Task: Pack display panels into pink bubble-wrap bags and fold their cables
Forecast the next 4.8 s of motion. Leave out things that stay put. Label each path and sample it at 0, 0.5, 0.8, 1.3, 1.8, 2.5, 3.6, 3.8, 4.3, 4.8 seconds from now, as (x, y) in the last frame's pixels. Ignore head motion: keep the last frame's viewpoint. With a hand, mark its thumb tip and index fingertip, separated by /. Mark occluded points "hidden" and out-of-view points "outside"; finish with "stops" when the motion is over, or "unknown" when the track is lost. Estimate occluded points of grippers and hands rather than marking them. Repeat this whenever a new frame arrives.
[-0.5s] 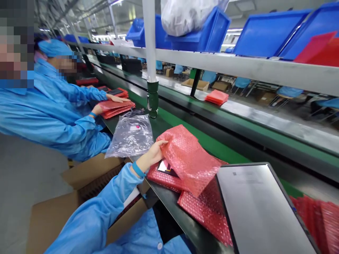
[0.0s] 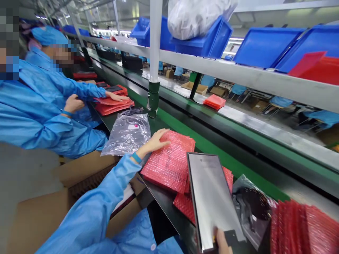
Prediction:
display panel: hidden (180, 156) (172, 157) stops
black flat ribbon cable: hidden hidden hidden hidden (242, 207) (227, 181) (166, 154) stops
left hand: (170, 145)/(169, 132) (169, 147)/(169, 137) (160, 153)/(163, 148) (161, 176)/(163, 173) (162, 176)/(160, 175) (164, 175)/(162, 171) (164, 175)/(163, 172) (164, 176)/(161, 170) stops

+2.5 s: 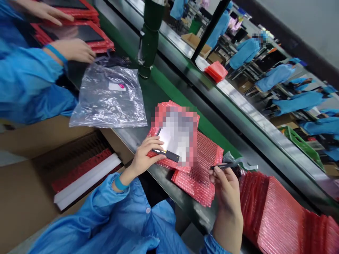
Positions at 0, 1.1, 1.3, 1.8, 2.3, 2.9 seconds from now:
black flat ribbon cable: (233, 166) (169, 131) stops
left hand: (165, 155)/(162, 150) (165, 155)/(163, 151) (165, 155)/(161, 149) (165, 156)/(161, 147) (165, 155)/(161, 147) (164, 156)/(166, 145)
right hand: (214, 167)/(215, 168) (165, 145)/(172, 150) (164, 145)/(172, 150) (163, 145)/(171, 150) (163, 144)/(171, 150) (165, 148)/(173, 151)

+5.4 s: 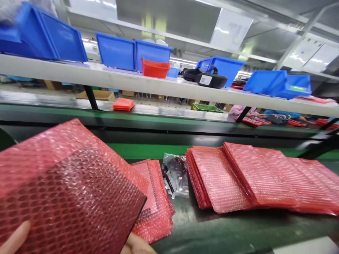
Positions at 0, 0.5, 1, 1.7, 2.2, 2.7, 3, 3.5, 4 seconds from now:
pink bubble-wrap bag: hidden (53, 196) (74, 208) (73, 203) stops
display panel: hidden hidden (142, 182) (81, 197) (77, 197) stops
black flat ribbon cable: hidden hidden hidden hidden hidden (171, 173) (108, 179) (65, 202) (63, 204)

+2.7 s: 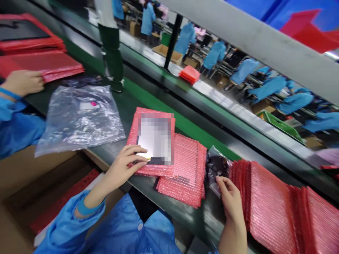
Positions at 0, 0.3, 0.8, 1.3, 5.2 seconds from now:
black flat ribbon cable: (219, 171) (179, 142) (148, 138) (146, 138) hidden
left hand: (145, 161)/(148, 162) (146, 160)/(143, 155) (146, 160)/(143, 154) (146, 161)/(144, 152) (147, 120)/(136, 107)
right hand: (218, 178)/(216, 181) (179, 153)/(181, 157) (145, 152)/(155, 156) (145, 153)/(154, 157) (198, 176)/(191, 172)

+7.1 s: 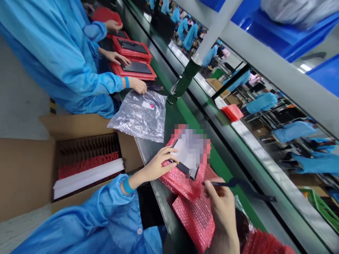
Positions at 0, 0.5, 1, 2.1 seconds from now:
black flat ribbon cable: (244, 186) (187, 148) (185, 148) (184, 146)
left hand: (176, 164)/(178, 164) (175, 164)/(176, 159) (175, 164)/(177, 154) (175, 165)/(182, 158)
right hand: (205, 181)/(206, 185) (176, 157)/(184, 164) (177, 156)/(182, 161) (182, 164)/(180, 160)

